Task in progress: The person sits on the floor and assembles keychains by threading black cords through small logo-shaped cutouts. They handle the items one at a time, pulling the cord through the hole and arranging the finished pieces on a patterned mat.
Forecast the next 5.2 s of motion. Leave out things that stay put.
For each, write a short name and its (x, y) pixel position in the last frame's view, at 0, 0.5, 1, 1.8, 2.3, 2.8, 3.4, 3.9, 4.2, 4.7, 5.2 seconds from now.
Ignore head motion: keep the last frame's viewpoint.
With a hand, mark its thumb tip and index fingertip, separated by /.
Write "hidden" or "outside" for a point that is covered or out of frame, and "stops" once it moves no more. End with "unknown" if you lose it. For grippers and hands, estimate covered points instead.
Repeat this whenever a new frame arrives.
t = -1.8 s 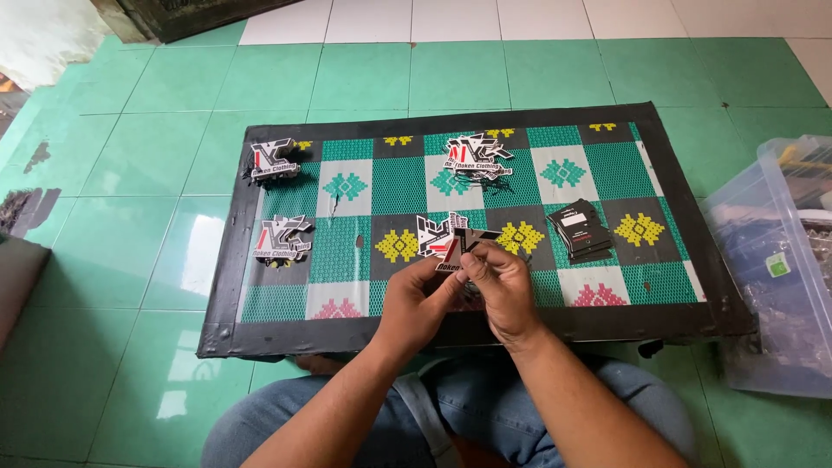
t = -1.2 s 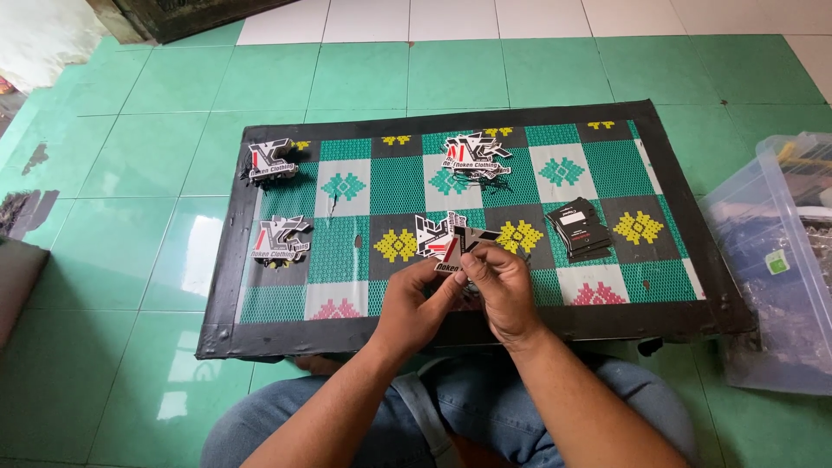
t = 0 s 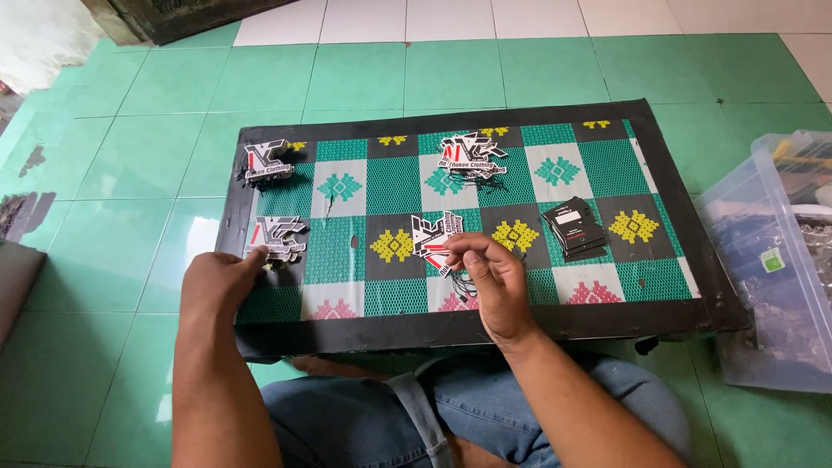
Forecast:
logo-shaped clothing tag: (435, 239) (435, 239) (435, 244) (426, 246) (421, 252) (407, 252) (405, 261) (429, 309) (424, 309) (418, 316) (409, 316)
left hand: (252, 254)/(250, 268) (408, 259)/(404, 225) (425, 267)/(424, 232) (393, 243)/(404, 241) (409, 250)/(413, 243) (389, 240)/(392, 230) (401, 251)/(401, 233) (437, 282)/(444, 251) (438, 277)/(446, 272) (442, 281)/(451, 268) (426, 276)/(431, 279)
right hand: (469, 253)/(450, 249) (487, 242)/(456, 245) (495, 241)/(458, 241) (488, 241)/(457, 242) (482, 242)/(463, 233) (451, 282)/(453, 277) (453, 276)/(459, 280) (444, 270)/(442, 267) (446, 269)/(443, 268) (446, 276)/(440, 274) (474, 252)/(466, 252)

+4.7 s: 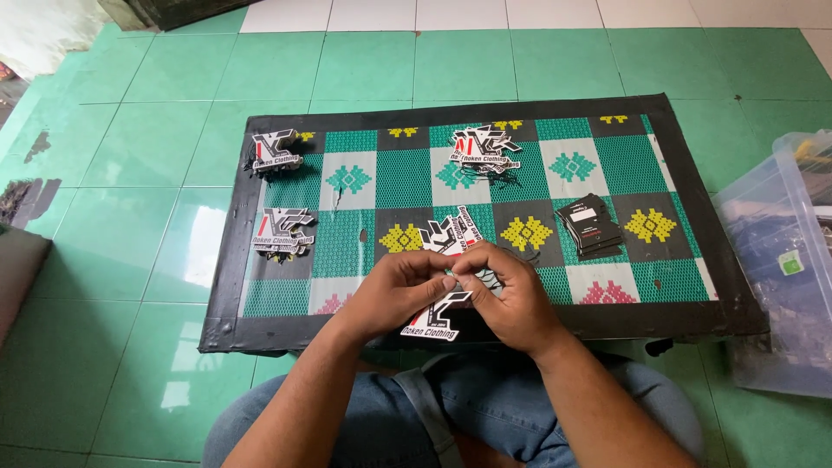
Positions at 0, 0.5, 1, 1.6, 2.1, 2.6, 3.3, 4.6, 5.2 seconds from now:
logo-shaped clothing tag: (433, 313) (424, 313) (410, 293) (436, 320) (441, 310) (439, 269) (443, 248) (449, 260) (450, 258)
left hand: (456, 278)/(465, 264) (439, 272)/(444, 275) (417, 252)/(420, 253) (447, 276)/(455, 268) (442, 277)/(449, 251) (423, 262)/(421, 240) (437, 264)/(442, 248) (444, 269)/(451, 257) (446, 268)/(448, 244)
right hand: (460, 273)/(454, 271) (490, 249)/(481, 248) (520, 236)/(515, 234) (455, 272)/(442, 254) (463, 256)/(456, 267) (474, 257)/(466, 260) (456, 269)/(446, 273) (468, 259)/(471, 257) (462, 265)/(464, 257)

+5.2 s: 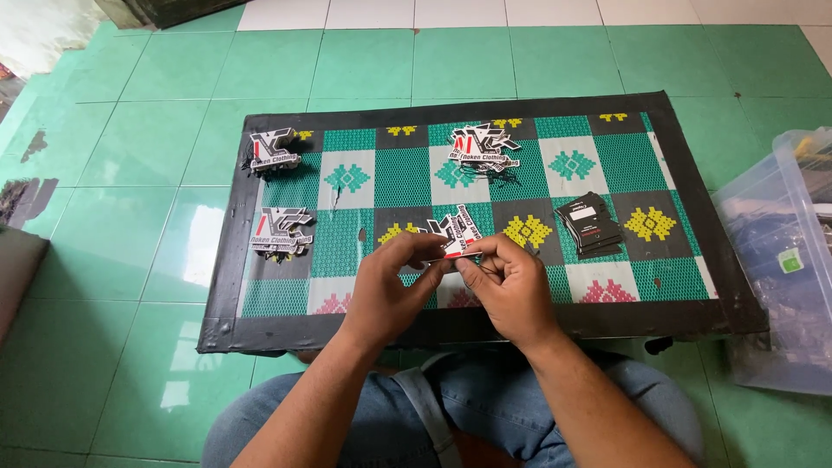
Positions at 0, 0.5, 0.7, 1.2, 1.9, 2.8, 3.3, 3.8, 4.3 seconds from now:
logo-shaped clothing tag: (449, 257) (448, 259) (446, 259) (428, 248) (434, 260) (428, 258) (424, 259) stops
left hand: (445, 267)/(447, 244) (447, 271)/(450, 250) (445, 265)/(449, 244) (422, 253)/(420, 232) (438, 264)/(446, 252) (430, 265)/(440, 254) stops
right hand: (461, 265)/(462, 256) (458, 269)/(461, 263) (459, 269)/(460, 263) (456, 266)/(453, 261) (454, 272)/(450, 264) (470, 256)/(466, 261) (461, 261)/(461, 265) (445, 272)/(451, 259) (461, 262)/(455, 270)

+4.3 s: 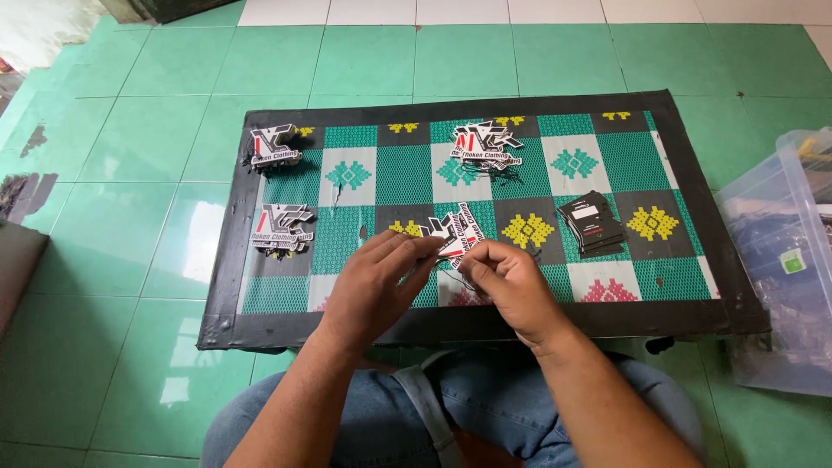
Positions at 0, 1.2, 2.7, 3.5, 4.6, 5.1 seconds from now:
logo-shaped clothing tag: (424, 260) (413, 252) hidden (473, 328) (443, 252) (441, 252)
thin black cord: (450, 269) (448, 255) (461, 272) (488, 280) hidden hidden
left hand: (431, 263)/(441, 248) (412, 259)/(424, 248) (432, 283)/(444, 273) (471, 312)/(476, 300) (417, 241)/(416, 225) (414, 242)/(411, 224)
right hand: (463, 261)/(457, 268) (468, 257)/(463, 257) (483, 272)/(479, 263) (507, 258)/(504, 250) (443, 282)/(439, 267) (436, 279)/(435, 267)

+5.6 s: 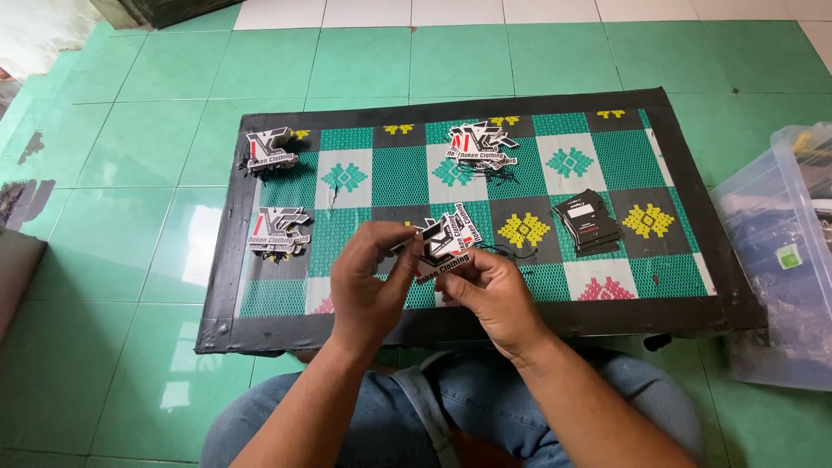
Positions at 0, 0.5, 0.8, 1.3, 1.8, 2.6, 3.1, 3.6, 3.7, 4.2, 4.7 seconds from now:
logo-shaped clothing tag: (438, 251) (440, 245) (439, 245) (399, 230) (262, 242) (277, 230) stops
thin black cord: hidden hidden hidden hidden hidden hidden hidden hidden (455, 265) (463, 266) (472, 251)
left hand: (417, 244)/(414, 227) (428, 252)/(418, 223) (428, 251)/(425, 227) (400, 239)/(401, 227) (248, 240)/(251, 235) (264, 235)/(245, 217) (369, 233)/(370, 215) (440, 266)/(442, 247) (450, 273)/(456, 247) (463, 284)/(467, 254) (448, 264)/(450, 261)
right hand: (437, 277)/(437, 269) (444, 270)/(445, 263) (442, 270)/(444, 262) (437, 274)/(433, 258) (466, 256)/(457, 248) (503, 234)/(498, 229) (479, 258)/(475, 250) (472, 253)/(468, 256) (461, 262)/(459, 266) (469, 257)/(463, 254) (495, 239)/(488, 237)

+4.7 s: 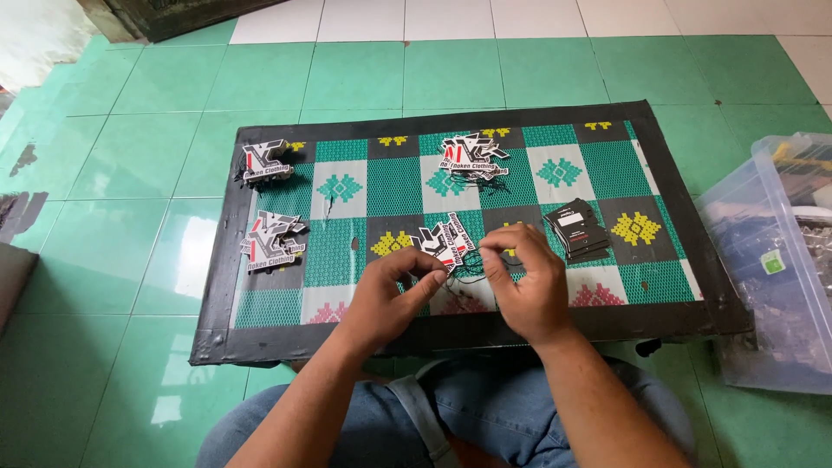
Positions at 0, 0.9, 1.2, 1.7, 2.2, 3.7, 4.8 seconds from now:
logo-shaped clothing tag: (438, 244) (438, 244) (438, 244) (438, 244) (436, 249) (412, 252) (432, 254)
thin black cord: (465, 259) (455, 279) (448, 281) (446, 280) (453, 279) (450, 281) (444, 284)
left hand: (442, 272)/(444, 269) (445, 291)/(452, 285) (439, 283)/(446, 278) (436, 272)/(436, 255) (436, 269)/(414, 234) (411, 258)/(408, 242) (433, 276)/(430, 264)
right hand: (488, 247)/(481, 245) (454, 279)/(444, 256) (441, 285)/(433, 271) (459, 272)/(454, 275) (471, 264)/(463, 266) (472, 263)/(466, 265) (454, 270)/(449, 272)

